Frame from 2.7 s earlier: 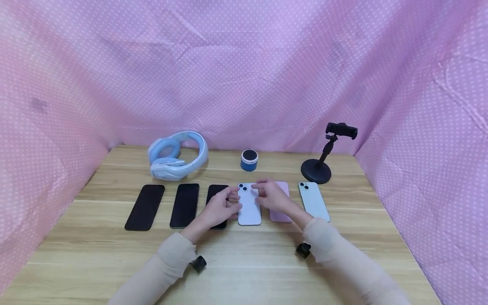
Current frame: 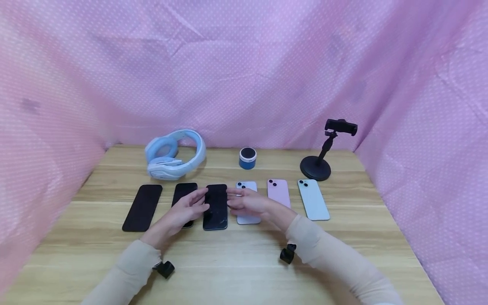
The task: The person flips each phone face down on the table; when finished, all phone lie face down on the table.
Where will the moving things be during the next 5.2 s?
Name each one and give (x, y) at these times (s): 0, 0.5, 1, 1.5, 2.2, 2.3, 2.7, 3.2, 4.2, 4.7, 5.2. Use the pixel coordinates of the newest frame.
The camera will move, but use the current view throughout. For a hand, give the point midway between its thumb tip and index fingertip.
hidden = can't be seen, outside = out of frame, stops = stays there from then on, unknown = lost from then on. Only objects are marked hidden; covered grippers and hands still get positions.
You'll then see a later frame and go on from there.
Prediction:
right hand: (224, 198) (223, 196) (222, 191) (219, 187) (220, 187) (221, 187) (221, 186) (220, 190) (216, 192) stops

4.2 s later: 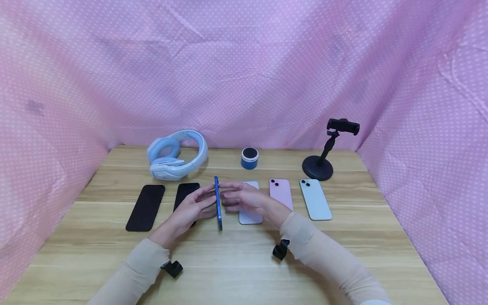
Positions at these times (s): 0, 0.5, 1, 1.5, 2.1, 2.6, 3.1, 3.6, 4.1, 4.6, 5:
left hand: (214, 192) (216, 192) (214, 191) (210, 191) (205, 196) (205, 200) (204, 199) (198, 196) (178, 197) (174, 197) (174, 198)
right hand: (218, 191) (219, 192) (218, 192) (217, 195) (216, 202) (217, 203) (217, 203) (216, 196) (199, 191) (188, 194) (190, 195)

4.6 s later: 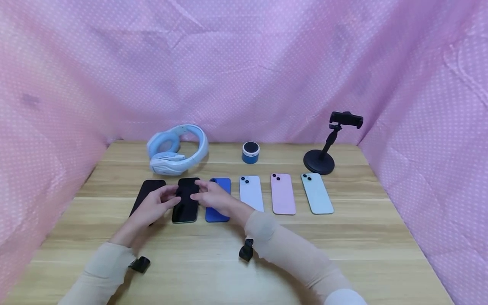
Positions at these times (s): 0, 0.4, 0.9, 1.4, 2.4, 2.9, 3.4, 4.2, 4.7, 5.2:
left hand: (175, 193) (174, 195) (174, 197) (176, 195) (176, 195) (178, 194) (182, 195) (183, 190) stops

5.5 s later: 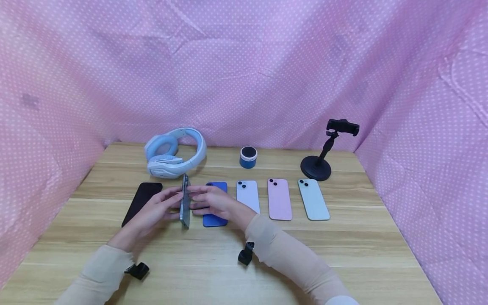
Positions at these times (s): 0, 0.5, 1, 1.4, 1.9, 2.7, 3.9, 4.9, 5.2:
left hand: (179, 192) (170, 192) (162, 197) (162, 197) (163, 201) (162, 200) (131, 200) stops
right hand: (185, 194) (185, 194) (186, 195) (187, 195) (187, 194) (184, 194) (149, 209) (150, 207) (152, 207)

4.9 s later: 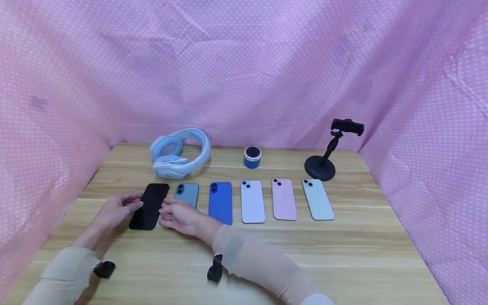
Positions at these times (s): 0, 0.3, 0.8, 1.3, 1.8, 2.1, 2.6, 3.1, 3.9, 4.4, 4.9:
right hand: (156, 207) (158, 206) (160, 204) (158, 196) (157, 195) (157, 194) (158, 194) (154, 197) (153, 201) stops

